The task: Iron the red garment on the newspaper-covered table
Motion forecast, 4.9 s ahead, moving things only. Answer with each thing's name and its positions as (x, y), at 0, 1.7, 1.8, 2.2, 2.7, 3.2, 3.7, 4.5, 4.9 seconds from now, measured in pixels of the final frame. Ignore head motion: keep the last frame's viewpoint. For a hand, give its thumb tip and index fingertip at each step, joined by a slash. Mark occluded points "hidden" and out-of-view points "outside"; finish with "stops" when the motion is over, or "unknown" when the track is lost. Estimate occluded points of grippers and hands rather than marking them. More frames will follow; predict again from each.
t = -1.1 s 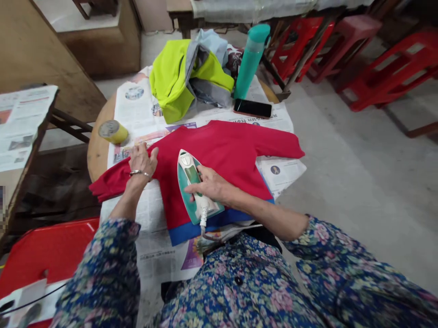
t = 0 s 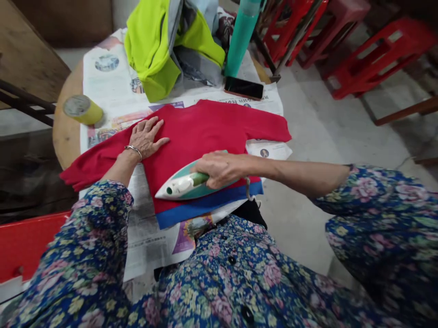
white and teal iron: (194, 182) (261, 183) (259, 176) (231, 155) (261, 168) (249, 187) (274, 157) (297, 134) (302, 152)
left hand: (166, 138)/(163, 123) (176, 156)/(177, 143) (190, 146)/(193, 135) (201, 143)/(205, 128) (206, 146)/(217, 139) (212, 145)/(215, 137) (224, 153)/(216, 132) (225, 153)/(213, 132) (227, 158)/(215, 132)
right hand: (209, 183)/(203, 184) (253, 172)/(256, 169) (253, 166)/(254, 156) (224, 145)/(225, 133) (260, 154)/(261, 147) (247, 174)/(247, 161) (269, 146)/(270, 133) (298, 119)/(303, 121) (305, 130)/(305, 129)

